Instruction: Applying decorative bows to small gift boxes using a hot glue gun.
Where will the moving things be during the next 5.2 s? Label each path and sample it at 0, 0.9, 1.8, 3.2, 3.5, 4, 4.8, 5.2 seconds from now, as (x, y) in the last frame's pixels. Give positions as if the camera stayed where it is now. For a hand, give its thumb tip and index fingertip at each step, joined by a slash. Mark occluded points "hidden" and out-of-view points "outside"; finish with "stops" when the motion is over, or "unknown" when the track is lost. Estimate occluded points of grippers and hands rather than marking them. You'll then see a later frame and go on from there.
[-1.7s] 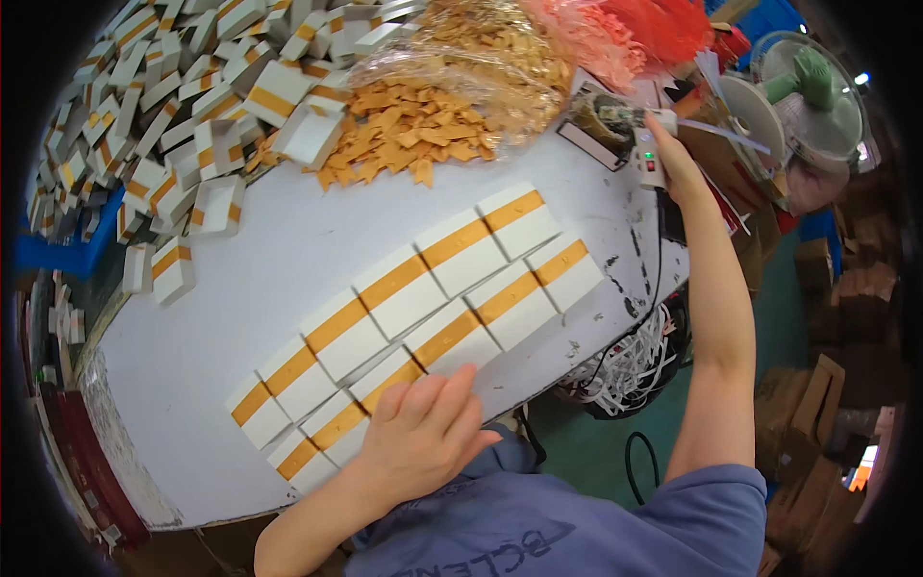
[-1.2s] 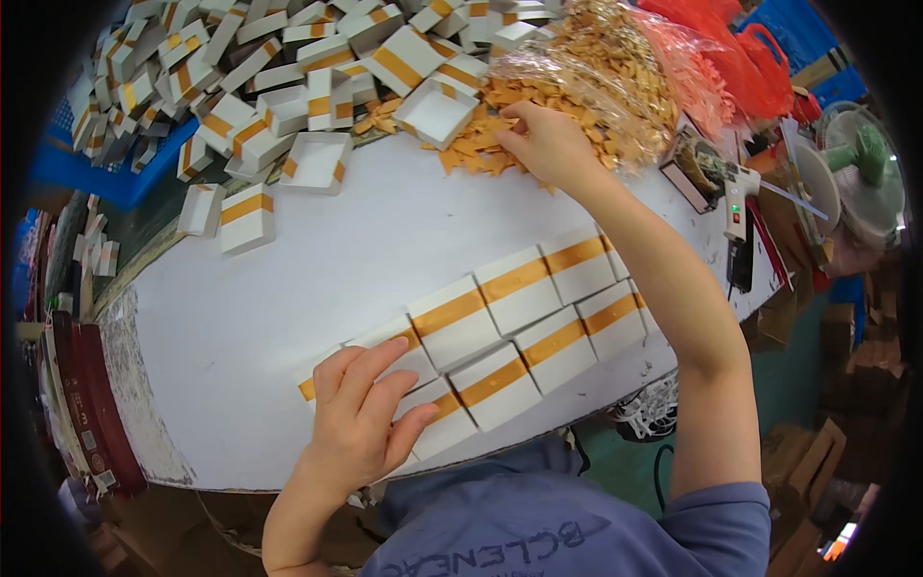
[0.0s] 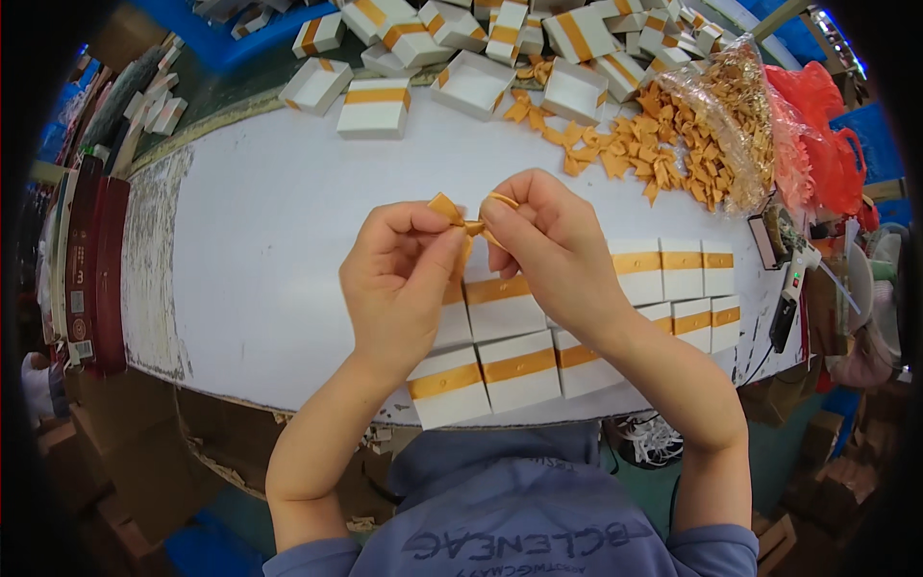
gold ribbon bow: (469, 228) (426, 298) (418, 298) stops
gold ribbon bow: (525, 111) (525, 111) (514, 116) (514, 294) (507, 291) (515, 285) (532, 289) (532, 289)
gold ribbon bow: hidden hidden hidden (578, 147) (578, 147) (577, 142) (609, 168) (603, 271)
left hand: (453, 239)/(439, 228) (409, 309)/(409, 287) (469, 161)/(471, 152) (477, 314)/(498, 284) (484, 311)/(491, 284) (475, 314)/(498, 282) (570, 166)/(556, 155) (548, 269)/(563, 246)
right hand: (492, 206)/(487, 221) (447, 288)/(469, 287) (528, 121)/(532, 118) (525, 278)/(536, 280) (515, 278)/(527, 277) (572, 174)/(579, 171) (606, 194)/(597, 188) (597, 248)/(599, 252)

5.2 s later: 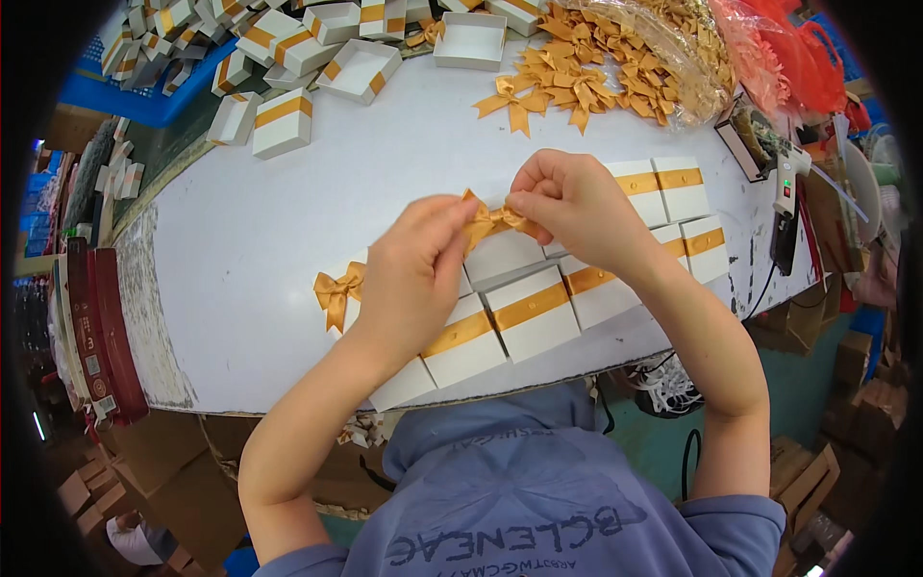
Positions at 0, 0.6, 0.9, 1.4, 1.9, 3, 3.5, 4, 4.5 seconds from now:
gold ribbon bow: (509, 101) (509, 101) (511, 99) (518, 90) (576, 192) (558, 193) stops
gold ribbon bow: hidden hidden hidden hidden hidden (576, 85) (627, 145) (625, 186) (641, 188)
left hand: (458, 230)/(469, 202) (467, 253)/(475, 223) (463, 260)/(493, 222) (490, 116)/(478, 73) (540, 208)/(555, 185) (560, 172)/(551, 142) (605, 141)/(599, 132) (603, 206)/(615, 183) (594, 211)/(630, 181)
right hand: (510, 195)/(519, 198) (509, 210)/(526, 205) (531, 102)/(541, 98) (532, 96)/(531, 101) (585, 183)/(587, 192) (590, 91)/(592, 82) (634, 137)/(630, 147) (634, 182)/(645, 184) (600, 105)/(603, 98)

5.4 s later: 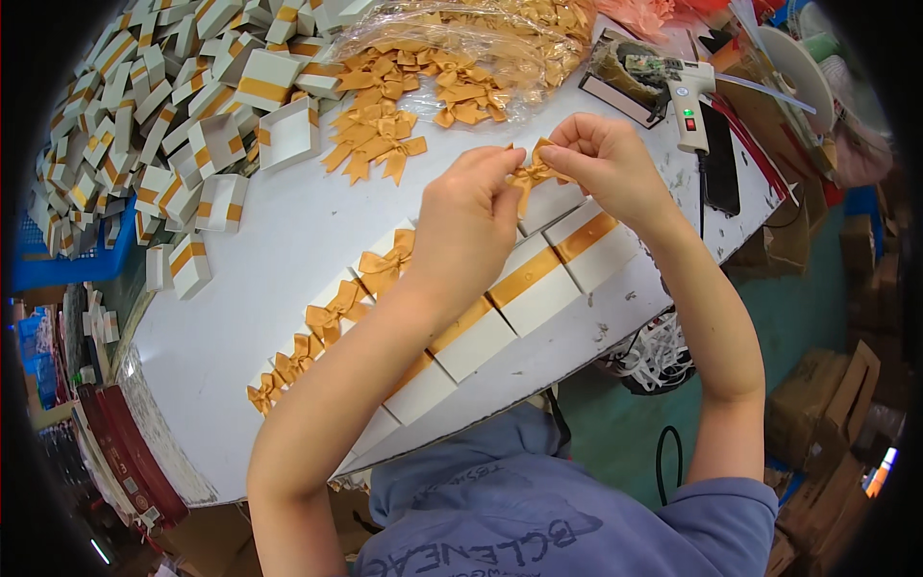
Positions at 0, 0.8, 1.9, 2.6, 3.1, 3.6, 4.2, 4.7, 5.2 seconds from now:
gold ribbon bow: hidden hidden (301, 457) (317, 442) (308, 445) stops
gold ribbon bow: hidden hidden hidden hidden (406, 125) (308, 338) (356, 406) (362, 406) (341, 416)
gold ribbon bow: hidden hidden hidden hidden hidden hidden hidden (364, 133) (291, 221)
left hand: (512, 183)/(518, 152) (511, 215)/(526, 194) (309, 457)/(298, 448) (331, 454)/(317, 435) (301, 435)/(268, 411) (302, 344)/(293, 349) (360, 423)/(346, 404) (355, 435)/(347, 402) (290, 242)/(261, 212)
right hand: (544, 153)/(551, 158) (453, 118)/(453, 106) (316, 435)/(320, 426) (325, 401)/(330, 393) (419, 139)/(428, 127) (325, 340)/(325, 322) (367, 395)/(377, 388) (376, 130)/(382, 121) (312, 218)/(324, 215)

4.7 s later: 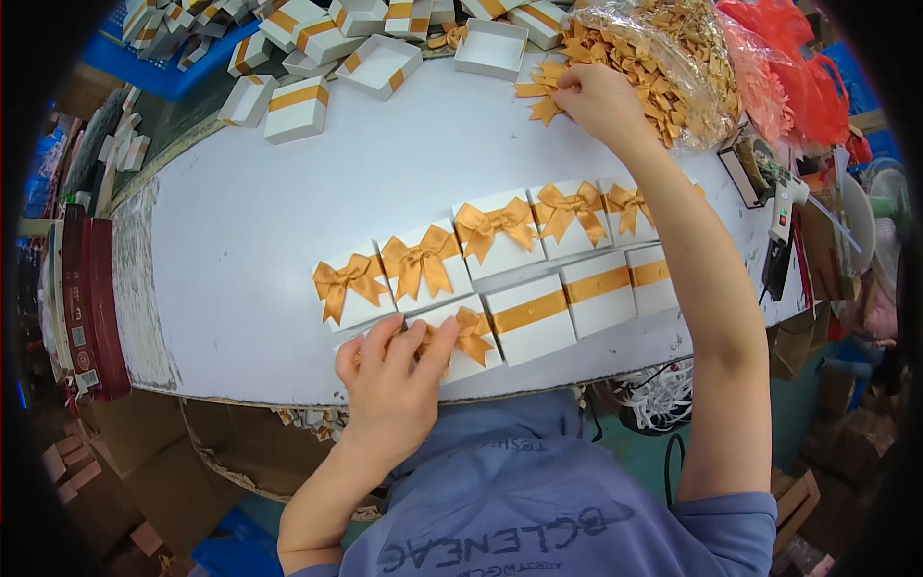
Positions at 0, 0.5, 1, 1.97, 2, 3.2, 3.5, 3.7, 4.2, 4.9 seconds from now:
gold ribbon bow: (551, 89) (530, 114) (535, 297) (544, 311) stops
gold ribbon bow: hidden hidden (550, 122) (539, 114) (536, 117) (605, 285) (608, 283) (614, 284) stops
gold ribbon bow: hidden hidden hidden hidden hidden (596, 109) (596, 109) (581, 103) (616, 187) (655, 268)
left hand: (425, 364)/(444, 323) (496, 133)/(506, 87) (500, 298)/(512, 271) (507, 329)/(535, 283) (507, 305)/(533, 257) (569, 312)/(584, 275) (562, 316)/(594, 280) (567, 314)/(600, 276) (613, 199)/(602, 162) (637, 286)/(651, 260)
right hand: (559, 93)/(564, 89) (533, 126)/(528, 131) (544, 265)/(551, 265) (554, 132)/(567, 130) (551, 137)/(565, 135) (605, 271)/(621, 276) (613, 145)/(614, 138) (596, 111)/(605, 108) (635, 199)/(619, 207) (659, 258)/(665, 265)

